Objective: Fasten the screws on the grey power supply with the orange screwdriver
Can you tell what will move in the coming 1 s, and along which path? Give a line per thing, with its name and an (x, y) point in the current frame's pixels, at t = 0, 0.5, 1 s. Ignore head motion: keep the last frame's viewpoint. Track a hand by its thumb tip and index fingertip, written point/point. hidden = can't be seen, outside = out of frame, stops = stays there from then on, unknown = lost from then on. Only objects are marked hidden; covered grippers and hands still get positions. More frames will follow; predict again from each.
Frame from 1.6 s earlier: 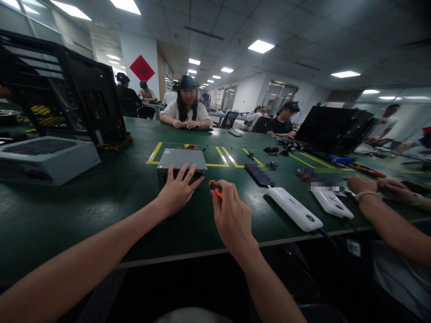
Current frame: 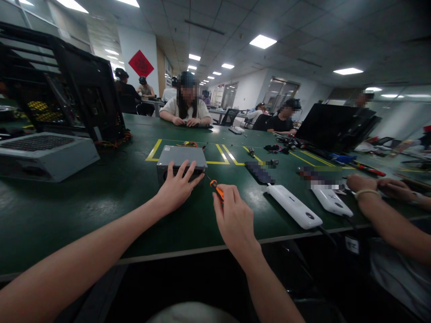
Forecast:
orange and black screwdriver: (216, 188) (242, 172) (210, 155)
right hand: (217, 194)/(217, 189) (239, 174)/(238, 165) (203, 154)/(202, 155)

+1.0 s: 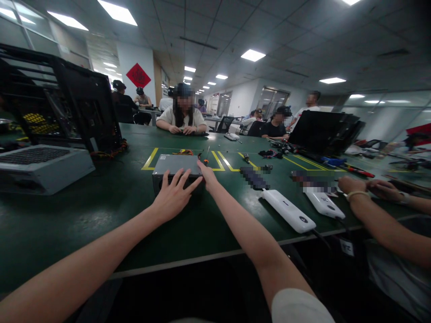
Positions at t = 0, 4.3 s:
grey power supply: (178, 171) (159, 157)
orange and black screwdriver: (205, 162) (199, 148)
left hand: (189, 192)/(201, 178) (133, 160)/(126, 180)
right hand: (198, 161)/(197, 163) (180, 152)/(187, 153)

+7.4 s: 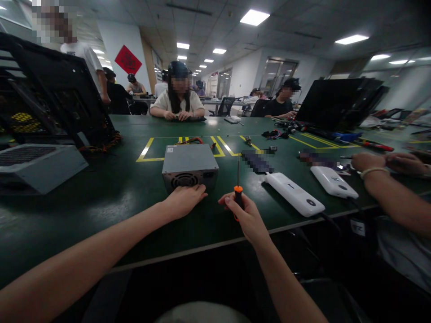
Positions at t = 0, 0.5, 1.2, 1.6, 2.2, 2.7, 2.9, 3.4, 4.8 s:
grey power supply: (190, 166) (190, 166) (184, 162) (177, 152) (180, 161) stops
orange and black screwdriver: (238, 195) (235, 193) (218, 159) (211, 154) (221, 151) (243, 197) (240, 196) (234, 218) (215, 233)
left hand: (206, 195)/(202, 195) (181, 175)/(185, 167) (167, 163)/(171, 156) (159, 155)/(157, 143) (155, 159)/(151, 148) (182, 203)/(185, 202) (183, 202)/(183, 205) (183, 195)/(182, 197) (176, 198)/(180, 180)
right hand: (226, 198)/(227, 204) (224, 199)/(225, 204) (206, 160)/(209, 162) (199, 152)/(204, 154) (212, 148)/(213, 153) (236, 196)/(234, 197) (235, 205)/(232, 201) (233, 224)/(231, 213) (225, 244)/(215, 233)

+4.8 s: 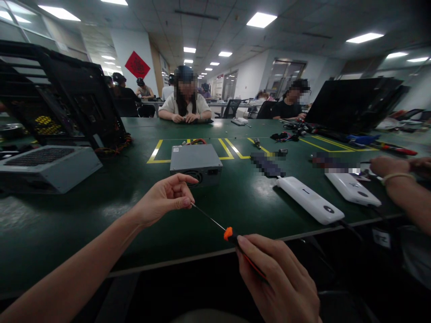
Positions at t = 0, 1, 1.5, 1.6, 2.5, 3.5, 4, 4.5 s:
orange and black screwdriver: (235, 240) (217, 234) (217, 236) (216, 237) (222, 211) (225, 209) (229, 213) (218, 225)
small silver screw: (192, 204) (193, 197) (195, 192) (195, 192) (211, 174) (211, 170) (215, 164) (200, 178)
left hand: (193, 202)/(196, 183) (195, 196)/(195, 186) (196, 190)/(198, 194) (196, 190)/(197, 194) (202, 180)/(208, 164) (190, 144)/(192, 137) (194, 152)/(196, 157) (192, 172)/(200, 174)
right hand: (245, 252)/(237, 241) (219, 240)/(220, 245) (218, 238)/(219, 246) (217, 238)/(217, 245) (222, 205)/(222, 209) (226, 204)/(222, 205) (229, 209)/(226, 214) (218, 227)/(216, 228)

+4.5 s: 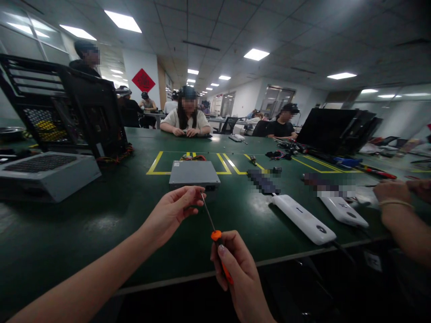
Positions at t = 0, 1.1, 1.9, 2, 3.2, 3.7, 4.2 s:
orange and black screwdriver: (218, 242) (215, 241) (214, 237) (214, 236) (216, 234) (216, 233) (270, 207)
small silver screw: (202, 195) (199, 196) (196, 197) (196, 197) (197, 195) (197, 195) (244, 161)
left hand: (196, 189)/(202, 190) (201, 196)/(201, 196) (196, 194)/(196, 196) (196, 194)/(195, 196) (196, 199)/(200, 200) (196, 199)/(201, 199) (185, 189)/(188, 185)
right hand: (218, 245)/(216, 246) (215, 243)/(210, 241) (215, 253)/(212, 231) (217, 251)/(213, 230) (218, 248)/(214, 226) (219, 249)/(215, 227) (272, 227)/(272, 200)

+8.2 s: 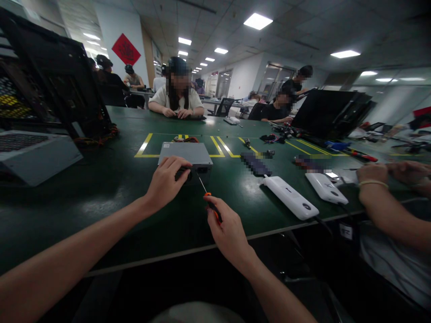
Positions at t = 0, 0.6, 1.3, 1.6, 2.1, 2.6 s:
grey power supply: (186, 160) (186, 160) (183, 162) (178, 161) stops
orange and black screwdriver: (210, 200) (209, 193) (203, 198) (198, 196) (196, 198) (193, 207)
right hand: (212, 210)/(204, 199) (212, 204)/(205, 193) (199, 215)/(191, 207) (195, 213)/(188, 208) (189, 222)/(187, 214) (186, 231)/(188, 210)

